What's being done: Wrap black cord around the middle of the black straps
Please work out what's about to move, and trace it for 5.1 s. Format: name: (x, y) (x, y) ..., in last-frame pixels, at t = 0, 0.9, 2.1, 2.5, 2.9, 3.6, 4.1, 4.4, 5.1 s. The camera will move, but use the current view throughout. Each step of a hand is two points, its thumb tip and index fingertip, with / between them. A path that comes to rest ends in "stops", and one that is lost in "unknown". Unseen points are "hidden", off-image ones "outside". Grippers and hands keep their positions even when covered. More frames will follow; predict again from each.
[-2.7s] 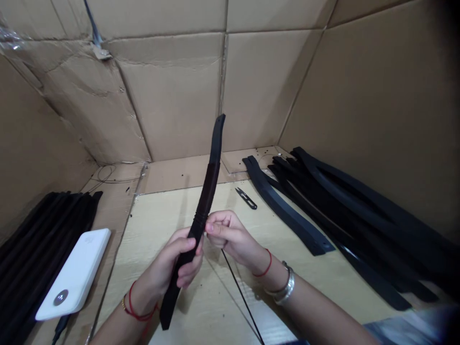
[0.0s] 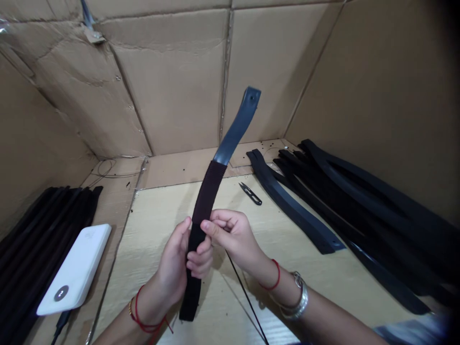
curved black strap with cord-wrapped middle: (204, 203) (194, 207) (190, 205) (189, 205) (193, 206) (200, 205) (198, 216) (196, 219) (203, 206)
left hand: (193, 214)/(195, 253) (187, 212)/(193, 240) (177, 207)/(184, 242) (183, 211)/(184, 237) (188, 214)/(185, 243) (191, 212)/(204, 242) (191, 218)/(181, 257) (191, 211)/(205, 246) (189, 208)/(200, 246)
right hand: (198, 222)/(207, 235) (199, 215)/(202, 221) (203, 214)/(199, 217) (203, 213)/(200, 218) (197, 220)/(195, 219) (195, 219)/(192, 225) (199, 229)/(186, 218) (196, 222)/(192, 226) (195, 225)/(199, 236)

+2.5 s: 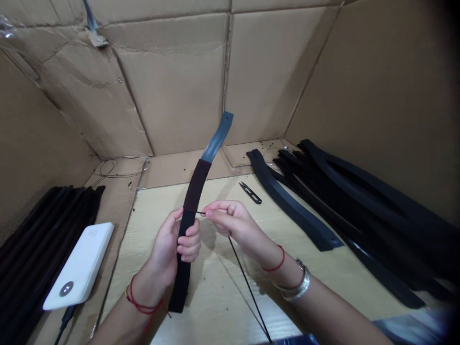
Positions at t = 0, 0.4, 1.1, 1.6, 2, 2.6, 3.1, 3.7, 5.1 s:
curved black strap with cord-wrapped middle: (191, 203) (195, 204) (202, 203) (200, 214) (198, 217) (205, 204) (209, 193) (206, 207) (199, 204)
thin black cord: (238, 260) (237, 260) (241, 270) (238, 265) (236, 264) (237, 268) (235, 264) (235, 265) (240, 270)
left hand: (185, 209)/(187, 233) (190, 212)/(188, 239) (193, 210)/(206, 239) (193, 216)/(184, 253) (193, 209)/(206, 243) (191, 206)/(202, 243) (189, 207)/(197, 246) (192, 210)/(198, 243) (203, 215)/(208, 242)
right hand: (205, 211)/(202, 215) (199, 217)/(197, 217) (197, 216)/(195, 223) (201, 226)/(189, 216) (198, 219)/(194, 223) (198, 222)/(201, 233) (201, 221)/(205, 228) (201, 218)/(209, 227) (196, 219)/(203, 226)

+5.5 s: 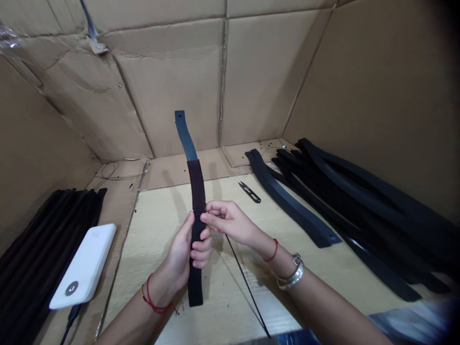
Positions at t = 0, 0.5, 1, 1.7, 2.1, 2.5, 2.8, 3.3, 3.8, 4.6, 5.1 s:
curved black strap with cord-wrapped middle: (198, 202) (200, 201) (198, 199) (202, 195) (200, 200) (201, 210) (205, 210) (210, 201) (227, 192) (215, 202) (221, 209)
thin black cord: (236, 259) (241, 265) (239, 262) (237, 255) (238, 253) (235, 259) (237, 264) (237, 255) (240, 259) (240, 263) (245, 268)
left hand: (195, 210)/(203, 238) (192, 211)/(204, 247) (194, 211)/(202, 248) (195, 212)/(206, 251) (189, 207)/(200, 246) (190, 214)/(198, 254) (191, 216)/(218, 267) (208, 222)/(202, 243) (215, 225)/(203, 231) (215, 234)/(203, 243) (202, 239)/(198, 262)
right hand: (198, 216)/(205, 222) (200, 212)/(211, 221) (199, 219)/(210, 228) (206, 208)/(214, 223) (202, 218)/(206, 212) (204, 217)/(219, 231) (207, 224)/(201, 232) (208, 208)/(206, 219) (206, 204)/(209, 217) (204, 213)/(211, 222) (208, 235)/(205, 228)

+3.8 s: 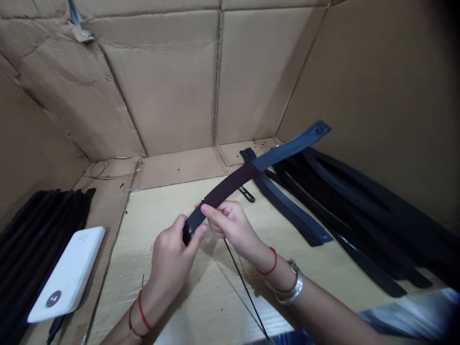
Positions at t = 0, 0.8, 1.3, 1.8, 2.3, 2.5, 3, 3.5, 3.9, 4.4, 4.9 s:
curved black strap with cord-wrapped middle: (221, 193) (209, 203) (215, 210) (215, 195) (213, 195) (210, 190) (187, 203) (202, 211) (188, 219) (195, 208) (191, 200)
thin black cord: (234, 263) (234, 267) (240, 274) (237, 264) (236, 268) (235, 265) (230, 264) (230, 269) (232, 277) (232, 262) (234, 269)
left hand: (208, 227)/(197, 233) (209, 236)/(197, 245) (195, 242)/(191, 267) (199, 222)/(200, 237) (194, 218)/(204, 254) (203, 223)/(200, 229) (181, 211)/(179, 235) (193, 224)/(183, 256) (185, 219)/(195, 262) (190, 214)/(208, 237) (186, 213)/(193, 231)
right hand: (199, 206)/(202, 219) (197, 215)/(204, 224) (201, 239)/(198, 231) (197, 214)/(205, 222) (200, 222)/(197, 221) (196, 213)/(199, 219) (197, 214)/(200, 226) (194, 226)/(184, 219) (194, 222)/(190, 227) (199, 208)/(199, 219) (193, 215)/(191, 220)

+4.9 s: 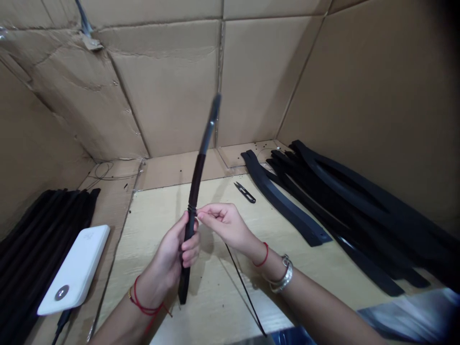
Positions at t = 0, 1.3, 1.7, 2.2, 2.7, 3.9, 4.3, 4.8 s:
curved black strap with cord-wrapped middle: (193, 199) (192, 202) (195, 201) (193, 200) (200, 212) (203, 204) (201, 197) (201, 194)
thin black cord: (235, 265) (230, 260) (232, 257) (230, 256) (235, 277) (228, 260) (231, 260) (233, 265)
left hand: (188, 212)/(196, 229) (189, 211)/(191, 249) (189, 210)/(192, 253) (185, 208)/(187, 253) (190, 216)/(211, 265) (195, 214)/(199, 243) (190, 208)/(200, 225) (197, 212)/(204, 229)
right hand: (196, 213)/(193, 219) (199, 216)/(201, 214) (201, 213)/(204, 214) (202, 210)/(199, 217) (202, 222)/(186, 218) (202, 209)/(199, 219) (199, 208)/(201, 224) (198, 208)/(199, 219)

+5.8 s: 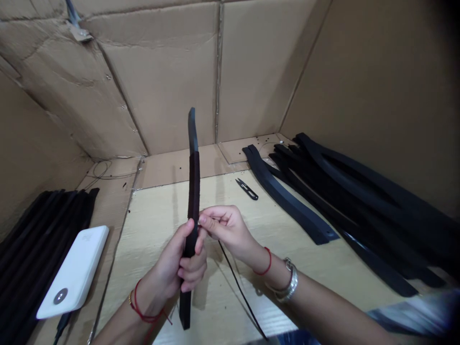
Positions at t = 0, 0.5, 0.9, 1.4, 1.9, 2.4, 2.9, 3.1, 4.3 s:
curved black strap with cord-wrapped middle: (193, 208) (195, 209) (194, 214) (196, 205) (195, 200) (188, 200) (189, 198) (190, 196) (197, 195)
thin black cord: (229, 264) (227, 264) (225, 271) (232, 273) (228, 265) (232, 270) (233, 267) (231, 262) (229, 265)
left hand: (193, 220)/(197, 250) (192, 220)/(192, 256) (181, 215)/(189, 261) (192, 212)/(201, 234) (190, 214)/(192, 237) (185, 214)/(192, 234) (186, 214)/(192, 236) (186, 214)/(192, 239) (184, 221)/(192, 258)
right hand: (199, 215)/(195, 232) (197, 218)/(199, 230) (195, 224)/(188, 228) (194, 216)/(199, 232) (194, 220)/(190, 232) (194, 218)/(187, 228) (194, 219)/(191, 226) (194, 220)/(196, 227) (193, 240)/(186, 213)

